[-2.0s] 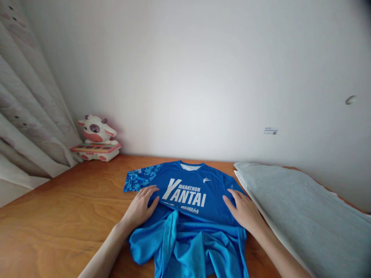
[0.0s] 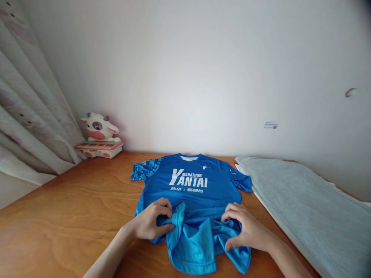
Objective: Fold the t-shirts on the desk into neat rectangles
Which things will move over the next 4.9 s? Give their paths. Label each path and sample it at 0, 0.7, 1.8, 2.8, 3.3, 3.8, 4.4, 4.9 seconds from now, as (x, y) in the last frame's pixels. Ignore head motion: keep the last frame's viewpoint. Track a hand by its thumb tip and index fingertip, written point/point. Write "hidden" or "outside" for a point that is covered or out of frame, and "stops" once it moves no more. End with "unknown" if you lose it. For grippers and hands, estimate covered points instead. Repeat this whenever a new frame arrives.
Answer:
blue Yantai marathon t-shirt: (189, 202) (190, 211) (190, 211) (191, 212) (189, 212) (194, 205) (191, 200) (192, 202)
left hand: (173, 228)/(170, 225) (153, 221)/(151, 230) (166, 208)/(170, 198) (139, 277)/(162, 247) (144, 240)/(145, 231) (145, 181)/(143, 179) (150, 196)/(139, 204) (138, 218)/(132, 218)
right hand: (223, 247)/(222, 226) (232, 217)/(230, 225) (235, 210)/(242, 214) outside/(249, 264) outside (251, 198)/(247, 206) (244, 210)/(248, 215) unknown

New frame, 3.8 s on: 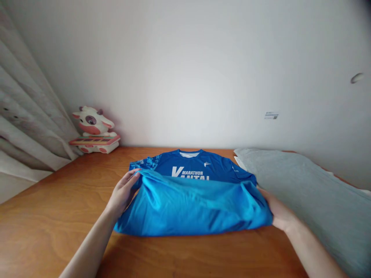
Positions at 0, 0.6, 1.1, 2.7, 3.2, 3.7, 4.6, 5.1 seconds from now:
blue Yantai marathon t-shirt: (191, 197) (189, 193) (190, 194) (188, 208) (188, 210) (186, 212) (187, 201) (187, 201)
left hand: (141, 174)/(140, 173) (147, 189)/(137, 197) (136, 211)/(130, 211) (118, 251)/(119, 241) (106, 264)/(100, 259) (122, 211)/(119, 213) (168, 184)/(161, 173) (171, 168)/(166, 161)
right hand: (249, 189)/(244, 197) (242, 201)/(245, 205) unknown

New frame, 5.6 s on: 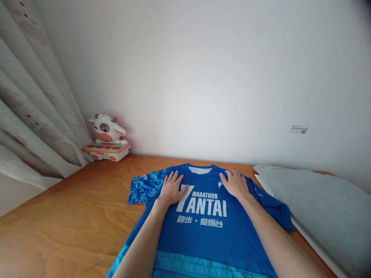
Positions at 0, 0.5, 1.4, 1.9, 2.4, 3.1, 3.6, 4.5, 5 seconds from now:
left hand: (187, 185)/(182, 175) (187, 185)/(179, 174) (139, 180)/(128, 182) (149, 173)/(149, 167) (170, 196)/(168, 192) (152, 216)/(157, 205) (151, 209)/(155, 206) (174, 179)/(176, 177) (171, 169)/(174, 164)
right hand: (222, 175)/(226, 174) (188, 174)/(186, 169) (178, 187)/(180, 179) (181, 184)/(184, 177) (184, 183)/(189, 175) (172, 199)/(173, 187) (165, 207)/(172, 214) (190, 190)/(193, 193) (188, 189)/(188, 191)

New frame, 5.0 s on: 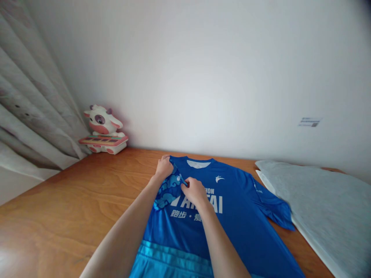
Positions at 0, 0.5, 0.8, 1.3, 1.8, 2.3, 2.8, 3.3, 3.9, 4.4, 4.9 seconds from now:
left hand: (168, 163)/(171, 158) (174, 167)/(175, 160) (166, 184)/(168, 177) (159, 190)/(166, 183) (163, 205)/(166, 187) (160, 199)/(163, 183) (140, 188)/(150, 183) (148, 190)/(157, 186) (150, 189)/(157, 183) (173, 174)/(176, 168) (175, 176)/(177, 170)
right hand: (183, 184)/(183, 186) (186, 182)/(187, 178) (187, 182)/(185, 178) (188, 183)/(185, 180) (189, 183)/(187, 180) (178, 186)/(176, 180) (151, 210)/(154, 207) (168, 190)/(176, 181) (157, 207)/(164, 194) (158, 207)/(161, 196) (167, 198)/(171, 192)

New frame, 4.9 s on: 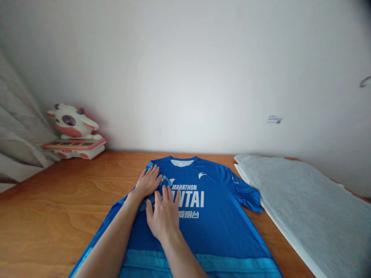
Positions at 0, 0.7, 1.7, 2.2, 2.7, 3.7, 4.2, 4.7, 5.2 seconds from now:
blue Yantai marathon t-shirt: (180, 218) (180, 218) (168, 218) (169, 219) (173, 221) (172, 223) (172, 225) (174, 226) (176, 223)
left hand: (159, 177)/(161, 170) (158, 187)/(160, 176) (184, 189)/(183, 178) (231, 208)/(229, 194) (202, 175)/(199, 170) (196, 181)/(191, 172) (190, 185)/(191, 178) (188, 184)/(191, 180) (217, 180)/(220, 174)
right hand: (149, 200)/(154, 193) (162, 190)/(162, 185) (240, 194)/(239, 186) (245, 178)/(241, 181) (225, 183)/(222, 178) (235, 205)/(228, 201) (237, 206)/(228, 199) (221, 212)/(216, 214) (216, 213)/(213, 210)

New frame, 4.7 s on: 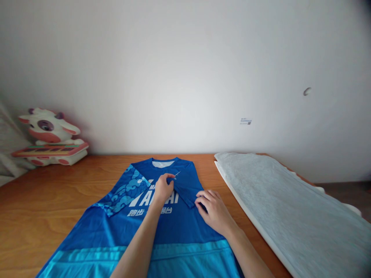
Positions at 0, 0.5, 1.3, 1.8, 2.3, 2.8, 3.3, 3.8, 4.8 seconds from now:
blue Yantai marathon t-shirt: (153, 216) (154, 212) (157, 210) (156, 209) (148, 210) stops
left hand: (172, 182)/(174, 178) (198, 176)/(200, 171) (178, 172)/(176, 171) (185, 177)/(186, 171) (191, 185)/(188, 175) (184, 183)/(185, 171) (145, 176)/(151, 167) (153, 177)/(147, 171) (156, 169)/(156, 167)
right hand: (199, 203)/(194, 206) (194, 205)/(192, 202) (191, 211)/(188, 203) (203, 194)/(199, 189) (202, 194)/(199, 190) (186, 170)/(187, 166) (179, 176)/(188, 169) (189, 173)/(195, 166) (193, 174)/(194, 173)

